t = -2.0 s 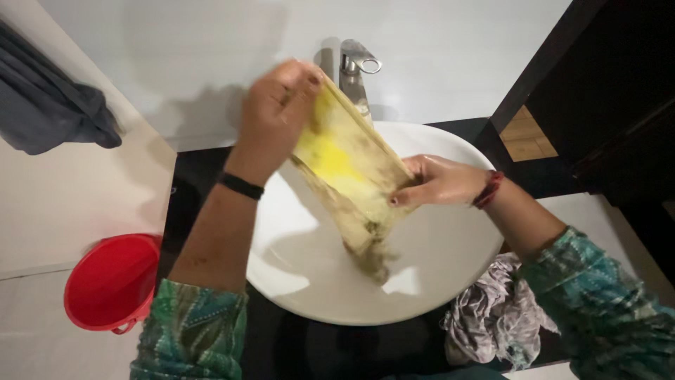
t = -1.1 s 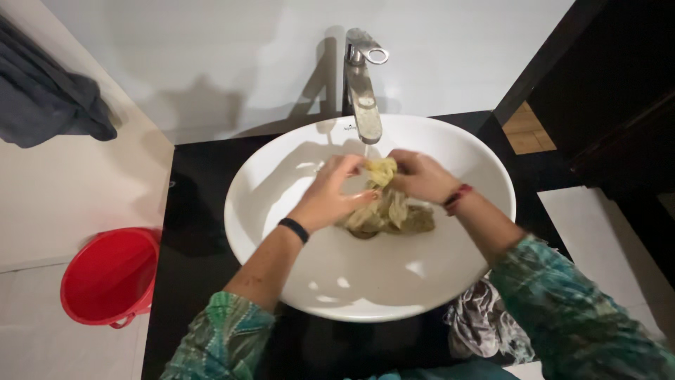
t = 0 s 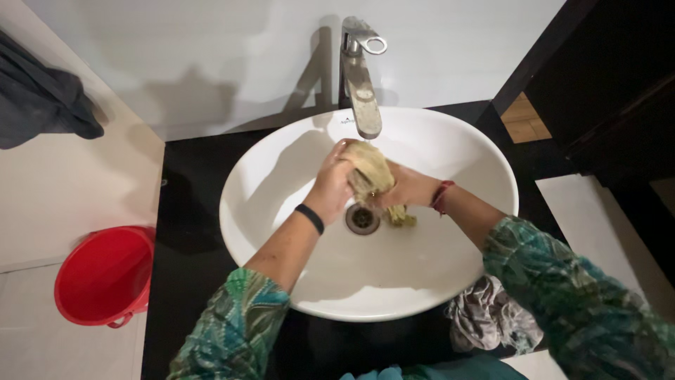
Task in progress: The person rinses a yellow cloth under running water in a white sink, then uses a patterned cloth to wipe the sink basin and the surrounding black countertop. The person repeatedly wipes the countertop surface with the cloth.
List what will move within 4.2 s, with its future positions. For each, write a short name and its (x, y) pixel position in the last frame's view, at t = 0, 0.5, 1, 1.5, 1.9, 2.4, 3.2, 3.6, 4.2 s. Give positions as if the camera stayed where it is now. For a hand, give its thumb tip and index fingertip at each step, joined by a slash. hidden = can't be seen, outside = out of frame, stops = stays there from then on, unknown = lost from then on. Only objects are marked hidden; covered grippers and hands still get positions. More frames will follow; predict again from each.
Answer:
yellow cloth: (371, 175) (364, 188) (357, 167) (371, 197) (359, 192) (360, 183) (381, 168) hidden hidden
left hand: (356, 161)/(365, 142) (351, 210)/(340, 159) (356, 161)/(337, 141) (350, 189)/(371, 165) (349, 204)/(343, 199) (376, 177)/(367, 182) (383, 185)/(380, 161) (380, 177)/(378, 169) (372, 163)/(375, 161)
right hand: (373, 209)/(358, 167) (376, 195)/(352, 157) (357, 194)/(352, 155) (376, 215)/(362, 211) (362, 205)/(361, 184) (362, 183)/(357, 151) (402, 115)/(347, 141) (369, 148)/(353, 156) (357, 153)/(350, 163)

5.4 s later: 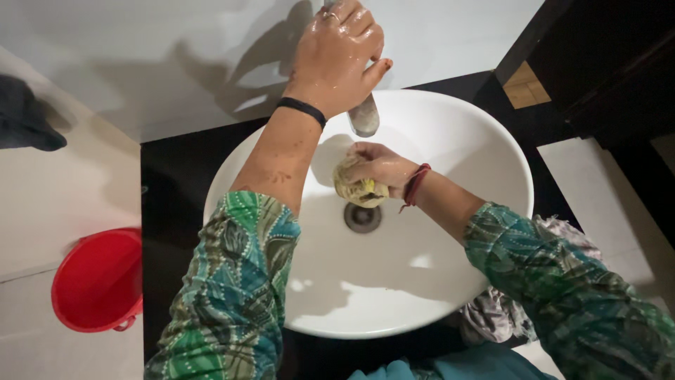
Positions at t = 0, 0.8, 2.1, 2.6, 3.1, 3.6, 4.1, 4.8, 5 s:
yellow cloth: (359, 183) (377, 172) (370, 166) (355, 195) (335, 164) (380, 169) (378, 190) (337, 196) (379, 169)
left hand: (385, 64)/(369, 56) (351, 174)/(341, 171) (369, 195)/(356, 182) (329, 189)/(320, 186) (238, 151)/(229, 144) (225, 153)/(231, 157) (246, 170)/(208, 123) (276, 172)/(232, 121) (309, 198)/(293, 181)
right hand: (346, 175)/(343, 160) (364, 122)/(366, 148) (372, 134)/(363, 144) (375, 185)/(370, 181) (446, 154)/(457, 161) (529, 107)/(533, 115) (501, 130)/(497, 115) (407, 202)/(402, 190) (433, 159)/(430, 137)

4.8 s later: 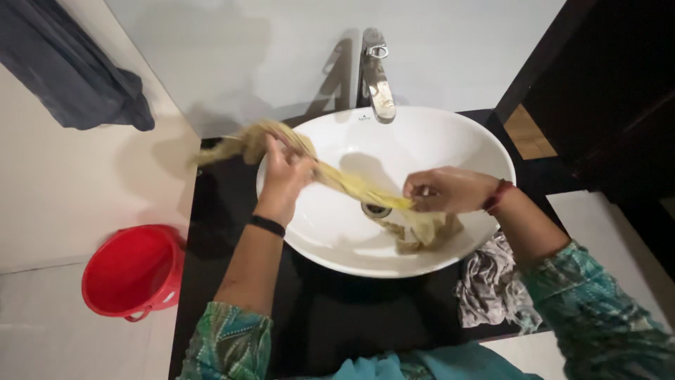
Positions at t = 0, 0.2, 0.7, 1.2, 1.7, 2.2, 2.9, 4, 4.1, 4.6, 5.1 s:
yellow cloth: (359, 188) (393, 170) (413, 183) (366, 209) (393, 196) (307, 170) (383, 251) (465, 160) (407, 190) (377, 210) (377, 205)
left hand: (314, 162)/(283, 124) (336, 190)/(323, 178) (336, 196)/(337, 197) (330, 194)/(331, 186) (320, 193)/(321, 190) (312, 192)/(313, 191) (349, 235)/(347, 218) (340, 212)/(343, 214) (332, 205)/(333, 201) (328, 195)/(326, 188) (340, 209)/(340, 207)
right hand: (416, 198)/(412, 189) (438, 162)/(435, 146) (422, 126)/(424, 126) (354, 256)/(347, 255) (398, 237)/(377, 206) (328, 179)/(319, 167) (392, 209)/(376, 211) (518, 123)/(507, 118) (459, 181)/(451, 174) (378, 219)/(375, 210) (396, 206)/(397, 198)

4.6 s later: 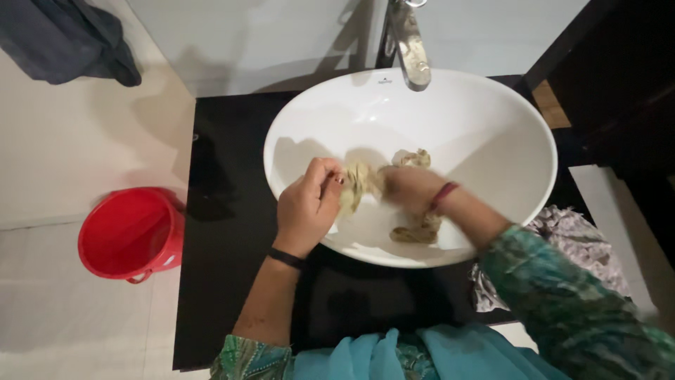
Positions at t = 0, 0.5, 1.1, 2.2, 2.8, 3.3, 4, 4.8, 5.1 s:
yellow cloth: (390, 190) (394, 185) (443, 197) (403, 201) (419, 167) (421, 192) (401, 151) (381, 165) (373, 170)
left hand: (339, 176)/(337, 168) (353, 192)/(353, 190) (346, 187)/(348, 186) (388, 223)/(384, 179) (442, 157)/(445, 140) (466, 172)/(444, 162) (433, 156)/(418, 117) (415, 168)/(417, 119) (369, 140)/(368, 119)
right hand: (388, 197)/(385, 187) (406, 181)/(406, 172) (438, 224)/(437, 211) (451, 172)/(412, 187) (459, 129)/(420, 128) (425, 137)/(385, 147) (428, 131)/(386, 137) (417, 144)/(389, 149) (395, 149)/(374, 140)

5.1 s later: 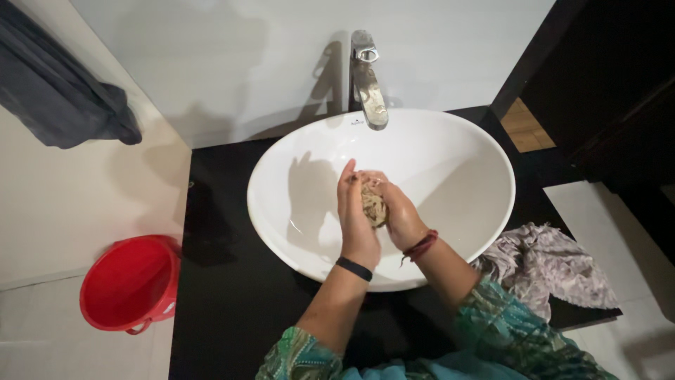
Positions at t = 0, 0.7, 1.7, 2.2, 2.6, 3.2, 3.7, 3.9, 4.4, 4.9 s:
yellow cloth: (372, 203) (409, 230) (391, 208) (97, 276) (160, 278) stops
grey-pink patterned cloth: (544, 268) (544, 268) (544, 268) (544, 268) (544, 268) (544, 268) (584, 213) (556, 160) (381, 204) (382, 102)
left hand: (354, 179)/(355, 160) (417, 219)/(405, 212) (336, 189)/(340, 194) (21, 302)/(39, 283) (166, 233)/(167, 225) (395, 256)/(392, 243) (461, 260)/(445, 211) (466, 251)/(463, 208) (371, 214)/(368, 205) (376, 110)/(383, 102)
right hand: (381, 185)/(363, 177) (404, 172)/(372, 196) (364, 176)/(345, 185) (392, 224)/(392, 228) (445, 209)/(448, 211) (531, 230)/(540, 225) (610, 212)/(618, 201) (599, 171)/(590, 162) (420, 190)/(410, 174) (388, 78)/(393, 50)

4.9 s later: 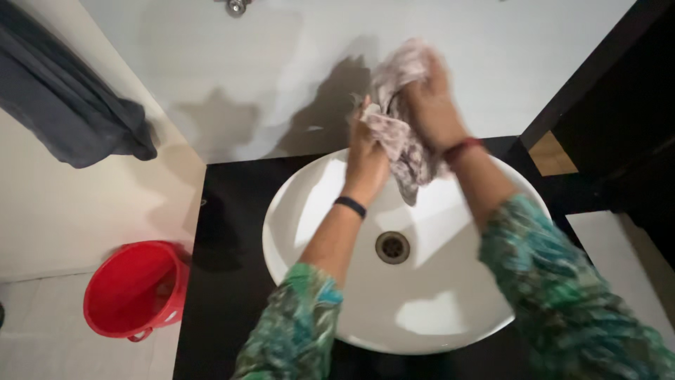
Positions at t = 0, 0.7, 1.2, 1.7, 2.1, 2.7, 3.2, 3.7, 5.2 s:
grey-pink patterned cloth: (401, 121) (397, 122) (426, 157) (427, 252) (414, 228) (415, 254) (400, 307) (358, 291) (416, 239)
left hand: (393, 129)/(401, 120) (406, 150)/(398, 125) (406, 142)/(406, 126) (420, 242)/(411, 212) (331, 234)/(330, 227) (331, 238)/(307, 211) (318, 242)/(292, 212) (314, 240)/(293, 210) (396, 266)/(402, 242)
right hand: (408, 94)/(414, 64) (412, 89)/(432, 73) (444, 108)/(433, 99) (417, 224)/(404, 210) (486, 185)/(483, 165) (392, 249)/(398, 222) (363, 308)/(355, 297) (302, 233)/(302, 220) (408, 228)/(414, 184)

